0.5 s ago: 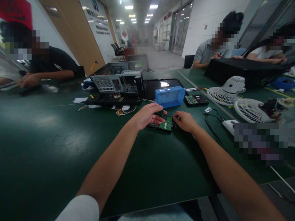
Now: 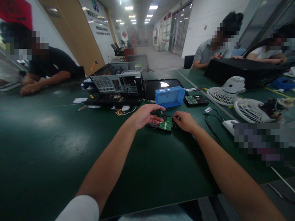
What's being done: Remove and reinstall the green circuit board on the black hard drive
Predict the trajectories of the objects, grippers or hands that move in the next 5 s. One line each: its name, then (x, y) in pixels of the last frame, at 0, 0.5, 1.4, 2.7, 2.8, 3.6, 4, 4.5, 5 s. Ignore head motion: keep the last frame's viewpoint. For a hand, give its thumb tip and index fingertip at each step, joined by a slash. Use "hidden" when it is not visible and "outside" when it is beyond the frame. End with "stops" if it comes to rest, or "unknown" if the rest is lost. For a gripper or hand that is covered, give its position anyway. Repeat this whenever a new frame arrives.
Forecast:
right hand: (174, 117)/(174, 119) (174, 117)/(174, 119) (174, 116)/(174, 118) (171, 118)/(173, 118) (171, 118)/(173, 118) (171, 118)/(173, 118) (171, 118)/(172, 117) (171, 118)/(168, 117) (172, 119)/(167, 117)

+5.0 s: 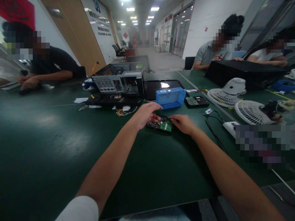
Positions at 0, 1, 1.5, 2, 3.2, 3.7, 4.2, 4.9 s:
right hand: (172, 120)/(168, 118) (172, 119)/(168, 118) (173, 119)/(168, 117) (174, 119)/(168, 118) (165, 132)/(160, 132) (154, 137)/(148, 127) (168, 126)/(168, 126) (174, 117)/(174, 118)

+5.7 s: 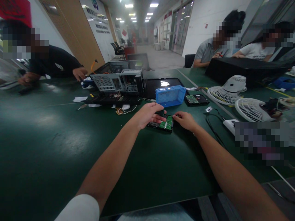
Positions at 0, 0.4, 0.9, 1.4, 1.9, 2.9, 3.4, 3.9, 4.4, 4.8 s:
left hand: (165, 107)/(165, 108) (163, 107)/(166, 109) (164, 105)/(165, 106) (167, 108)/(166, 107) (166, 108)/(167, 109) (169, 112)/(167, 112) (167, 107)/(167, 111) (165, 104)/(164, 108) stops

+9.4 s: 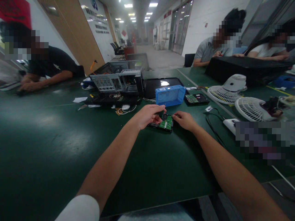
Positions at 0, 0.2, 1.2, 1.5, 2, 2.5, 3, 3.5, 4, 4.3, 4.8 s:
left hand: (166, 105)/(166, 110) (162, 103)/(164, 108) (164, 104)/(164, 107) (162, 103)/(162, 106) (166, 105)/(165, 108) (165, 106)/(164, 108) (163, 104)/(162, 106) (166, 106)/(166, 109) (165, 106)/(165, 107) stops

